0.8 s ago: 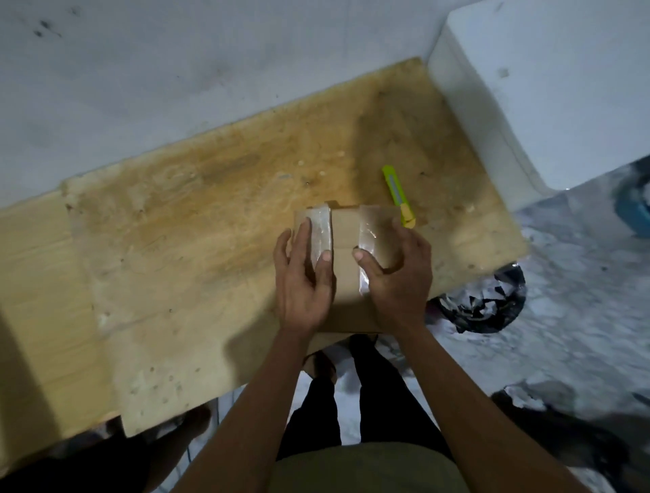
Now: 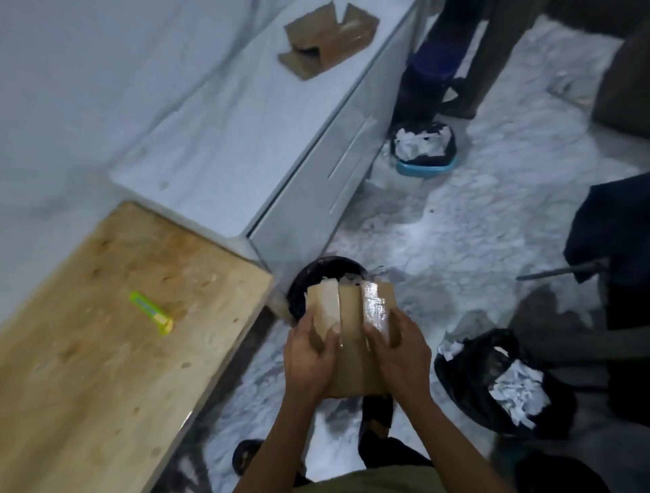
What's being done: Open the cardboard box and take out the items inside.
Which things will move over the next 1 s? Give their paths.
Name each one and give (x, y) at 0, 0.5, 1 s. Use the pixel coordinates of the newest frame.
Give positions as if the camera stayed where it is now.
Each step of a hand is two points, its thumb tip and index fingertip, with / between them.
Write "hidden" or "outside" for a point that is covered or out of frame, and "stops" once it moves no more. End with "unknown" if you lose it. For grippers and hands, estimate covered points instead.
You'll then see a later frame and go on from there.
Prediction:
small taped cardboard box: (351, 340) (357, 310) (341, 297)
left hand: (335, 326)/(314, 304) (342, 307)/(334, 298) (329, 290)/(331, 303)
right hand: (369, 323)/(389, 306) (374, 302)/(383, 297) (356, 287)/(356, 298)

